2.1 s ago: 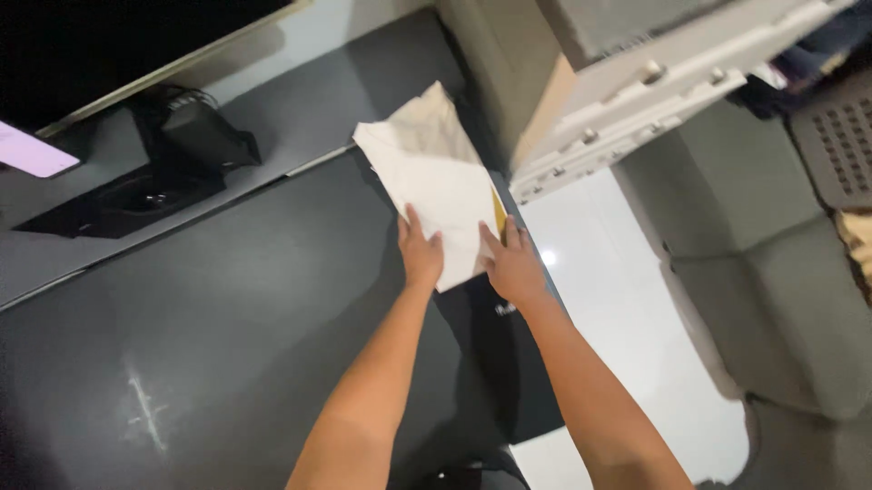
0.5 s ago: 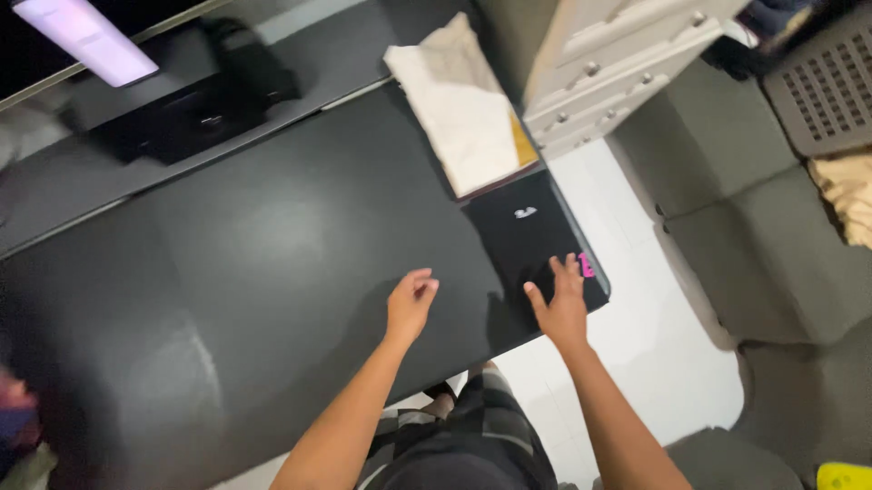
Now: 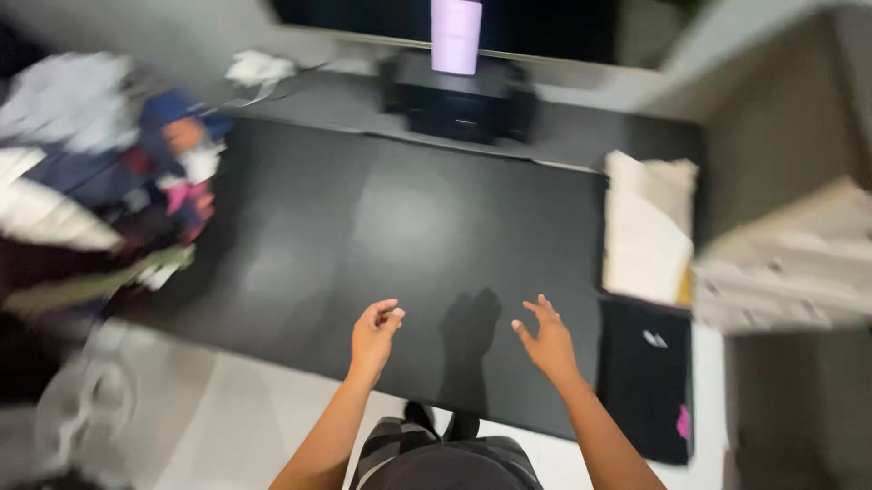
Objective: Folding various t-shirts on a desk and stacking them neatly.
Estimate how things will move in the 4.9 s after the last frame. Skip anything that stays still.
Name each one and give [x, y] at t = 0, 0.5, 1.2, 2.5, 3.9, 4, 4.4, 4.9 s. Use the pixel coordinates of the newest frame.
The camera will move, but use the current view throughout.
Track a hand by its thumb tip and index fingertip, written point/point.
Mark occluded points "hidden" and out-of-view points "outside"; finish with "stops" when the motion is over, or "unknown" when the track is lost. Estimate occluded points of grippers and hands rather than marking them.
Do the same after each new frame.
white V-neck t-shirt: [38, 211] [38, 211] [38, 211] [363, 276] [389, 271] [394, 267] [396, 284] [393, 149]
left hand: [399, 312]/[396, 303] [214, 348]/[218, 341] [77, 336]/[84, 334] [291, 265]/[297, 267] [377, 268]/[385, 254] [370, 262]/[373, 251] [292, 263]/[297, 251] [194, 82]/[193, 83]
right hand: [512, 324]/[524, 300] [295, 304]/[302, 283] [14, 300]/outside [448, 278]/[453, 275] [417, 239]/[421, 240] [430, 243]/[439, 242] [482, 268]/[488, 270] [518, 125]/[521, 120]

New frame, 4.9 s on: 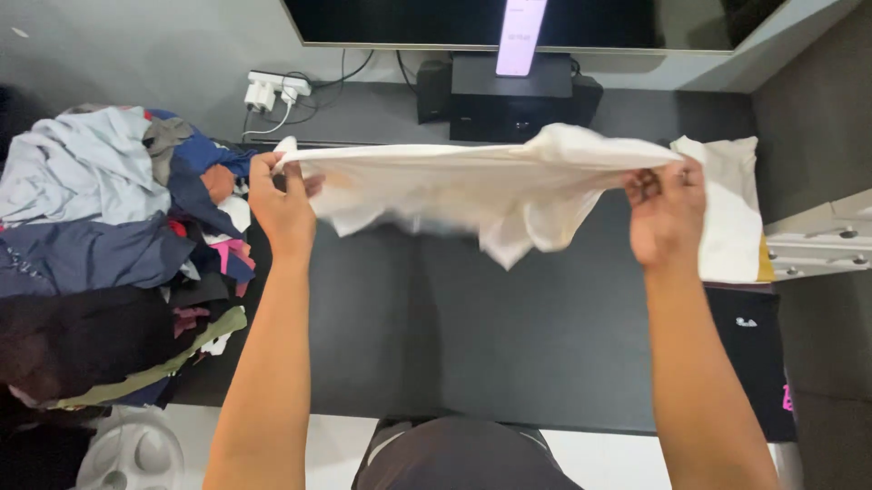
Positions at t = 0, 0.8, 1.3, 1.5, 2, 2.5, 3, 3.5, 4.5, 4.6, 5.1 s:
white V-neck t-shirt: [477, 188] [448, 237] [449, 234] [446, 252] [453, 269] [455, 274] [460, 270] [461, 258] [445, 267] [444, 263] [440, 271]
left hand: [293, 159]/[289, 159] [370, 317]/[365, 307] [351, 320]/[345, 311] [349, 338]/[344, 328] [444, 362]/[447, 347] [489, 380]/[515, 368] [501, 315]/[508, 278] [455, 261]/[444, 230] [357, 372]/[354, 353] [355, 363]/[348, 352] [343, 348]/[341, 346]
right hand: [675, 166]/[674, 159] [546, 315]/[567, 305] [544, 326]/[550, 321] [545, 352]/[550, 346] [532, 364]/[543, 337] [540, 373]/[542, 347] [536, 295]/[560, 271] [527, 251]/[540, 224] [540, 386]/[532, 368] [538, 389]/[533, 371] [556, 367]/[559, 362]

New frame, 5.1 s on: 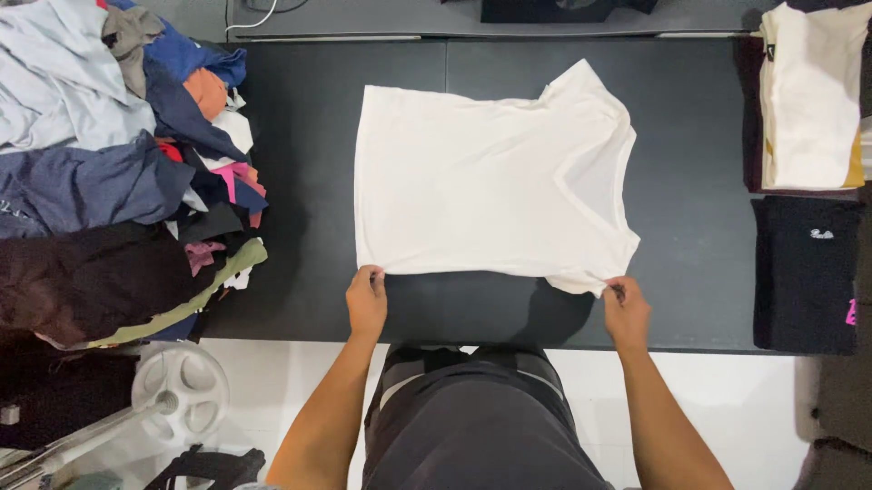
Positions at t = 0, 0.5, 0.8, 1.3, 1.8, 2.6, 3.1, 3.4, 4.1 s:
white V-neck t-shirt: [493, 186] [494, 189] [499, 180] [494, 183] [508, 211] [499, 209] [504, 223] [503, 232] [500, 237]
left hand: [381, 271]/[378, 269] [370, 249]/[369, 248] [382, 219]/[376, 208] [399, 245]/[397, 243] [418, 272]/[410, 268] [395, 156]/[398, 132] [389, 193]/[383, 176] [395, 252]/[393, 248] [387, 255]/[358, 246]
right hand: [607, 289]/[610, 284] [627, 256]/[628, 253] [630, 202]/[634, 199] [569, 262]/[580, 230] [594, 283]/[610, 256] [585, 150]/[607, 121] [617, 191]/[622, 187] [606, 246]/[614, 233] [549, 257]/[563, 227]

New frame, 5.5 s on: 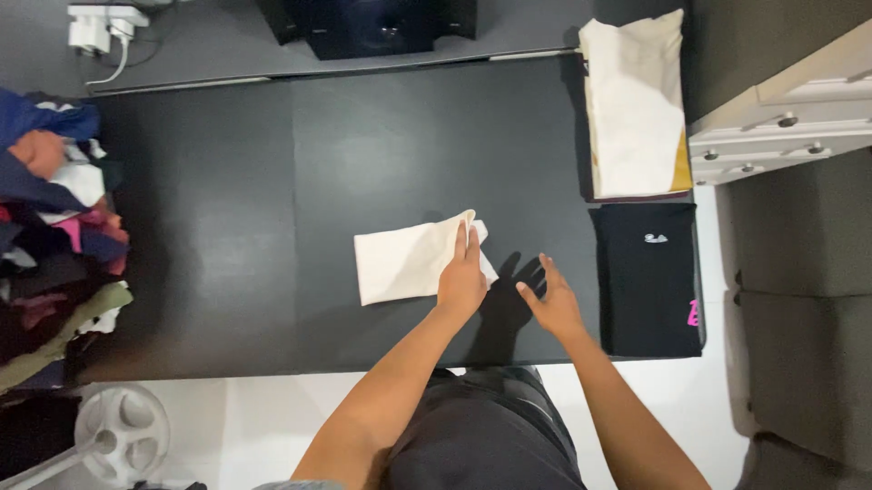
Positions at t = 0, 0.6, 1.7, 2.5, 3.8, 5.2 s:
white V-neck t-shirt: [422, 260] [450, 251] [520, 229] [692, 274] [681, 261] hidden
left hand: [474, 276]/[470, 228] [444, 268]/[428, 232] [522, 287]/[529, 256] [624, 219]/[639, 212] [694, 290]/[697, 236] [158, 388]/[163, 377]
right hand: [519, 286]/[544, 254] [480, 276]/[491, 237] [551, 222]/[529, 220] [745, 331]/[729, 305] [681, 328]/[681, 344] [279, 299]/[289, 284]

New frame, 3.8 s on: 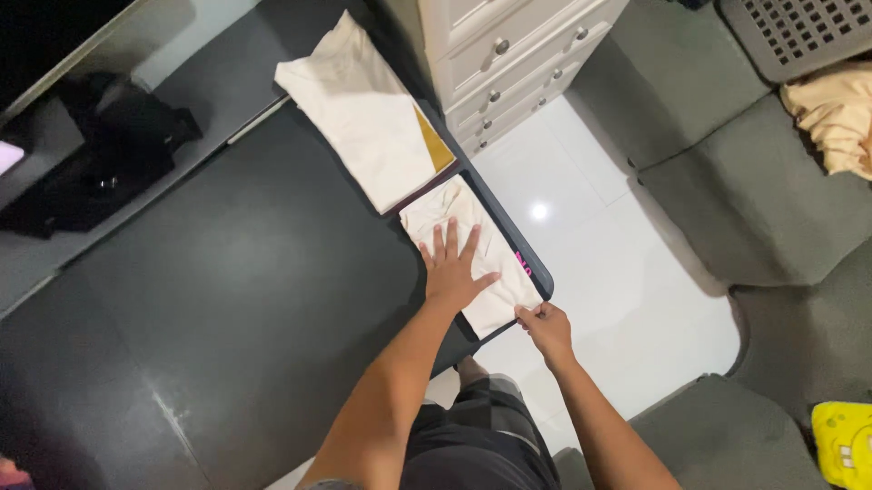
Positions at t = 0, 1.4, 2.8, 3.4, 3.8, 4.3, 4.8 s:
white V-neck t-shirt: [470, 256] hidden hidden [485, 244] stops
black t-shirt: outside outside [113, 457] [231, 346] [271, 318] [281, 294] [268, 309]
left hand: [497, 274]/[475, 223] outside outside outside outside outside outside
right hand: [517, 306]/[526, 320] outside/[118, 480] outside outside outside outside/[5, 417] [82, 384]/[120, 379]

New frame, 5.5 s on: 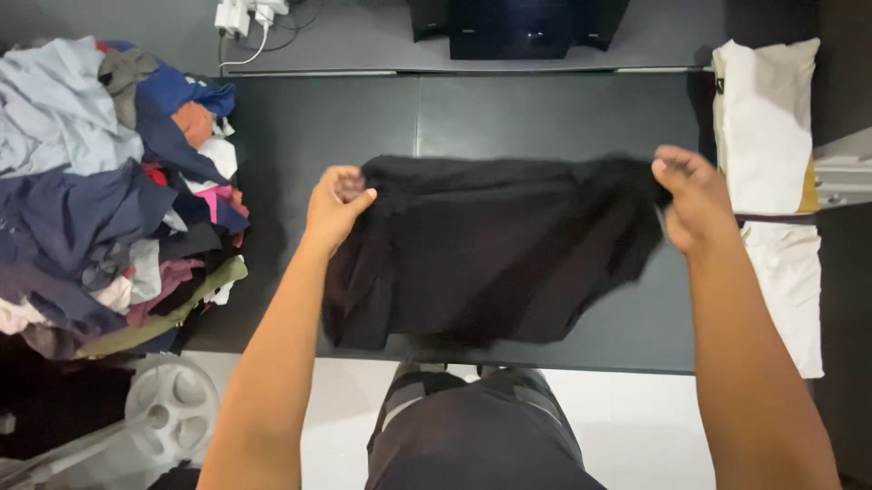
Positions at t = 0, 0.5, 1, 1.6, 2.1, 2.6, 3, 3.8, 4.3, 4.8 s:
black t-shirt: [490, 252] [493, 234] [498, 221] [504, 232] [491, 147] [462, 174] [478, 184] [473, 203] [472, 210] [478, 216]
left hand: [373, 194]/[360, 176] [391, 296]/[401, 280] [413, 277]/[406, 271] [383, 300]/[394, 286] [284, 129]/[282, 110] [303, 267]/[311, 263] [377, 275]/[362, 284] [368, 302]/[354, 288] [362, 307]/[353, 294] [395, 268]/[378, 251]
right hand: [655, 165]/[656, 160] [553, 328]/[570, 338] [560, 287]/[562, 297] [604, 297]/[616, 280] [678, 114]/[707, 67] [603, 248]/[621, 200] [561, 276]/[579, 245] [568, 330]/[594, 314] [598, 277]/[617, 265] [617, 237]/[634, 232]

